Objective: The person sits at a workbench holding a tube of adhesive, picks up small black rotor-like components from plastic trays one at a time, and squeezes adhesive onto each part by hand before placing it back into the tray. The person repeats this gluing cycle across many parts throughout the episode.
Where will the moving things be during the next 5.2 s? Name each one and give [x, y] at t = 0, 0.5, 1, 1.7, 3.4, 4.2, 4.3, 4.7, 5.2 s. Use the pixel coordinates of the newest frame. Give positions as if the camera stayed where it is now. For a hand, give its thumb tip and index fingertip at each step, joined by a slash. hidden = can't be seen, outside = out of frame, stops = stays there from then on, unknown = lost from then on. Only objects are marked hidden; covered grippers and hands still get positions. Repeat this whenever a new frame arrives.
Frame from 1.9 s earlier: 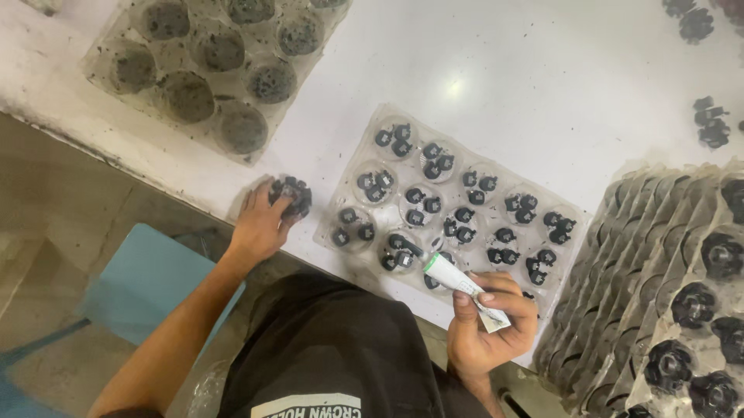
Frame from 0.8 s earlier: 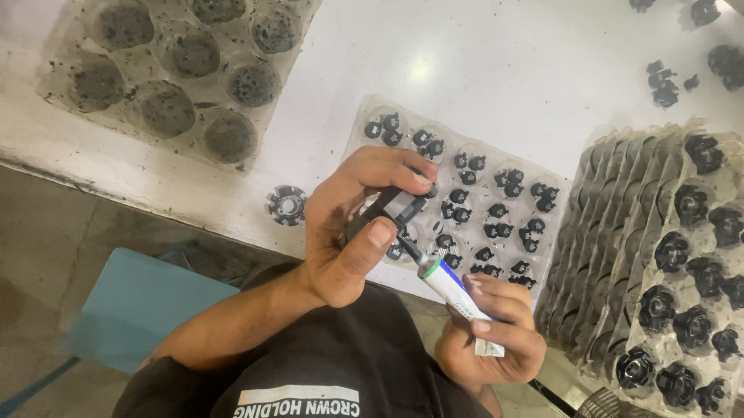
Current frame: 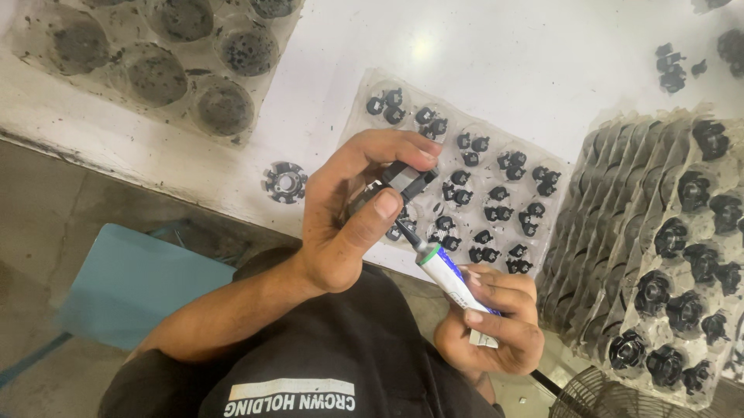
white adhesive tube: [451, 283] [450, 289] [475, 293] [462, 290] [641, 373] [564, 266] [543, 255] [476, 222] [461, 192]
black ring-shaped stator: [284, 182] [284, 182] [284, 182] [284, 182] hidden [277, 179] [272, 178] [278, 170] [369, 190]
left hand: [390, 201]/[415, 171] [353, 183]/[390, 162] [344, 175]/[392, 158] [350, 169]/[395, 167] unknown
right hand: [464, 289]/[481, 309] [463, 287]/[484, 313] [476, 286]/[508, 319] [468, 285]/[494, 314] [641, 379]/[659, 397] [566, 273]/[589, 281] [546, 264]/[570, 271] [477, 228]/[501, 230] [468, 201]/[480, 191]

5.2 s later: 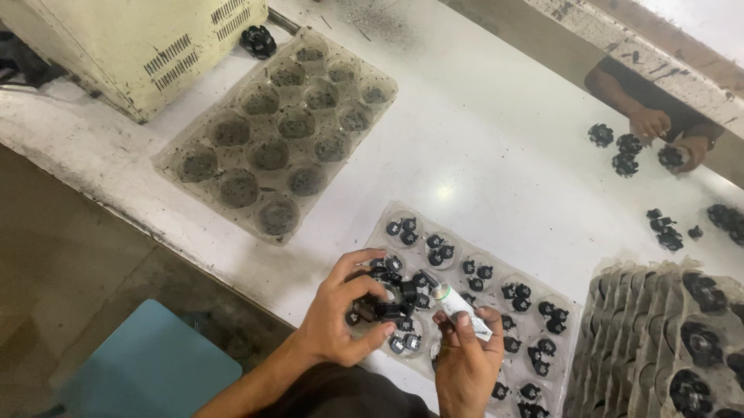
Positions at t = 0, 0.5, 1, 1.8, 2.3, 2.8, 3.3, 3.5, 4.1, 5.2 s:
white adhesive tube: [460, 310] [468, 339] [494, 393] [495, 409] [500, 404] [503, 406] [526, 405] [512, 399] [514, 397] outside
black ring-shaped stator: [381, 295] [407, 282] [437, 310] [451, 322] [450, 312] [458, 308] [454, 306] [456, 313] [458, 308] [620, 357]
left hand: [386, 325]/[379, 291] [388, 283]/[416, 247] [446, 321]/[468, 285] [458, 331]/[478, 306] [461, 317]/[479, 296] [469, 311]/[483, 294] [429, 276]/[462, 271] [431, 282]/[465, 280] [436, 276]/[468, 280] [635, 329]/[647, 343]
right hand: [467, 318]/[478, 312] [469, 350]/[488, 344] [499, 392]/[527, 413] [501, 416]/outside [508, 409]/outside [512, 411]/outside [522, 400]/outside [510, 395]/outside [516, 395]/outside outside

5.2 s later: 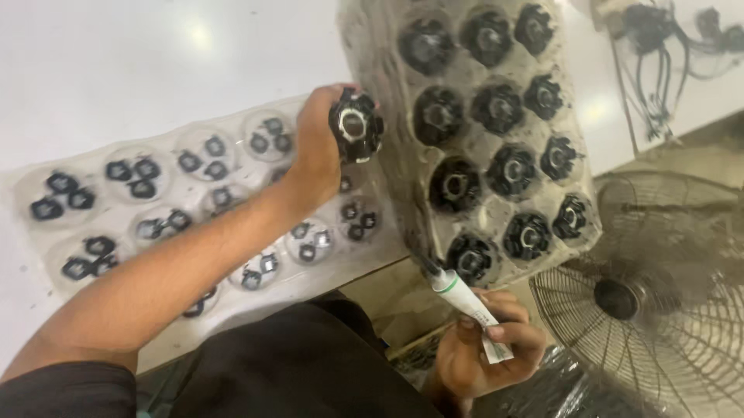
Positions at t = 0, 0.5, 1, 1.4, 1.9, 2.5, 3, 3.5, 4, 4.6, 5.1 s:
white adhesive tube: [467, 304] [505, 318] [484, 293] [391, 280] [116, 377] outside outside outside outside outside outside
black ring-shaped stator: [355, 124] [410, 64] [464, 7] outside outside outside outside outside outside outside hidden
right hand: [468, 313]/[497, 324] [503, 320]/[521, 334] [482, 297]/[502, 309] [388, 285]/[414, 291] [124, 382]/[141, 385] outside outside outside outside outside outside

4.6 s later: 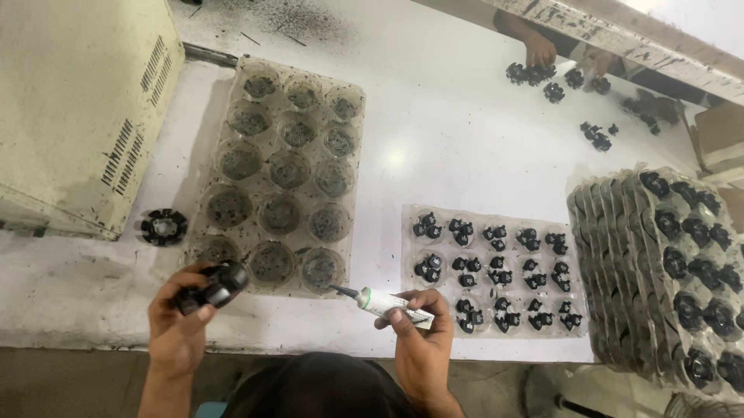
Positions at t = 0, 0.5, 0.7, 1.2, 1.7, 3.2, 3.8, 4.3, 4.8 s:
white adhesive tube: [388, 305] [439, 330] [458, 354] [459, 352] [458, 352] [466, 332] [453, 333] [450, 335] [455, 313]
black ring-shaped stator: [212, 288] [377, 326] [427, 363] [427, 348] [422, 339] [400, 314] [403, 311] [399, 307] [276, 273]
left hand: [212, 303]/[205, 281] [301, 305]/[319, 244] [350, 321]/[375, 277] [405, 336]/[409, 290] [389, 320]/[395, 282] [341, 283]/[371, 264] [340, 284]/[372, 270] [336, 283]/[368, 269] [219, 272]/[245, 254]
right hand: [397, 313]/[412, 305] [440, 342]/[465, 337] [461, 354]/[492, 365] [470, 360]/[490, 371] [469, 363]/[487, 370] [466, 324]/[496, 343] [463, 338]/[477, 350] [457, 336]/[475, 350] [448, 313]/[479, 323]

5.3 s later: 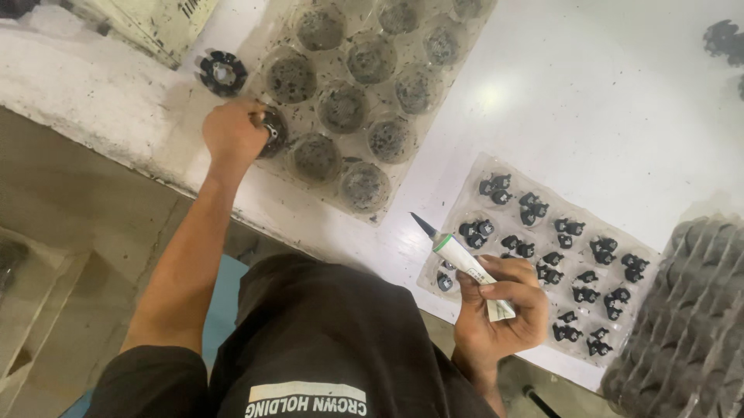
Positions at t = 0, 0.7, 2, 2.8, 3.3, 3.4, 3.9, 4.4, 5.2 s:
white adhesive tube: [468, 267] [355, 202] [255, 228] [254, 221] [254, 211] [263, 206] [260, 201] [263, 190] [356, 225]
black ring-shaped stator: [222, 73] [208, 74] outside outside [18, 20] [23, 20] [71, 36] [137, 53] [288, 72]
left hand: [255, 120]/[260, 112] [242, 110]/[240, 90] [97, 97]/[168, 87] [100, 66]/[159, 66] [117, 63]/[182, 50] [120, 61]/[183, 52] [138, 64]/[196, 65] [165, 64]/[214, 72] [283, 69]/[300, 51]
right hand: [461, 269]/[489, 289] [351, 205]/[373, 221] [269, 230]/[255, 258] [270, 225]/[253, 248] [265, 215]/[261, 237] [263, 205]/[269, 236] [263, 198]/[264, 228] [272, 192]/[270, 213] [349, 224]/[372, 251]

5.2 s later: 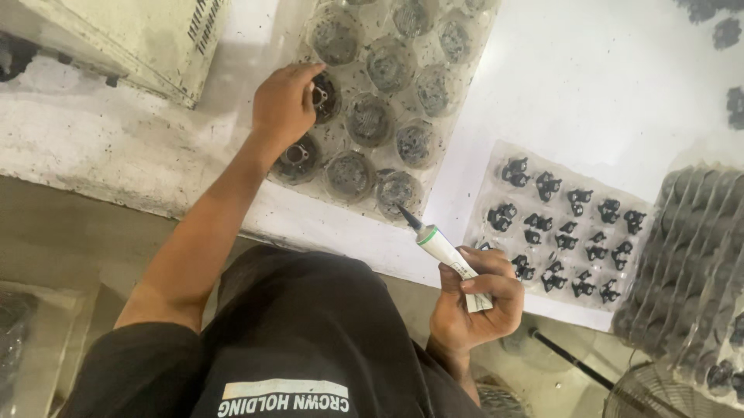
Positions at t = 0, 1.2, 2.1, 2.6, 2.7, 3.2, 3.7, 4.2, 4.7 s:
white adhesive tube: [450, 259] outside outside outside outside outside hidden hidden hidden
black ring-shaped stator: [319, 96] [199, 109] [199, 109] [199, 109] [199, 109] hidden hidden hidden hidden
left hand: [305, 88]/[320, 68] outside outside outside outside outside unknown
right hand: [443, 259]/[471, 282] outside outside outside outside outside unknown

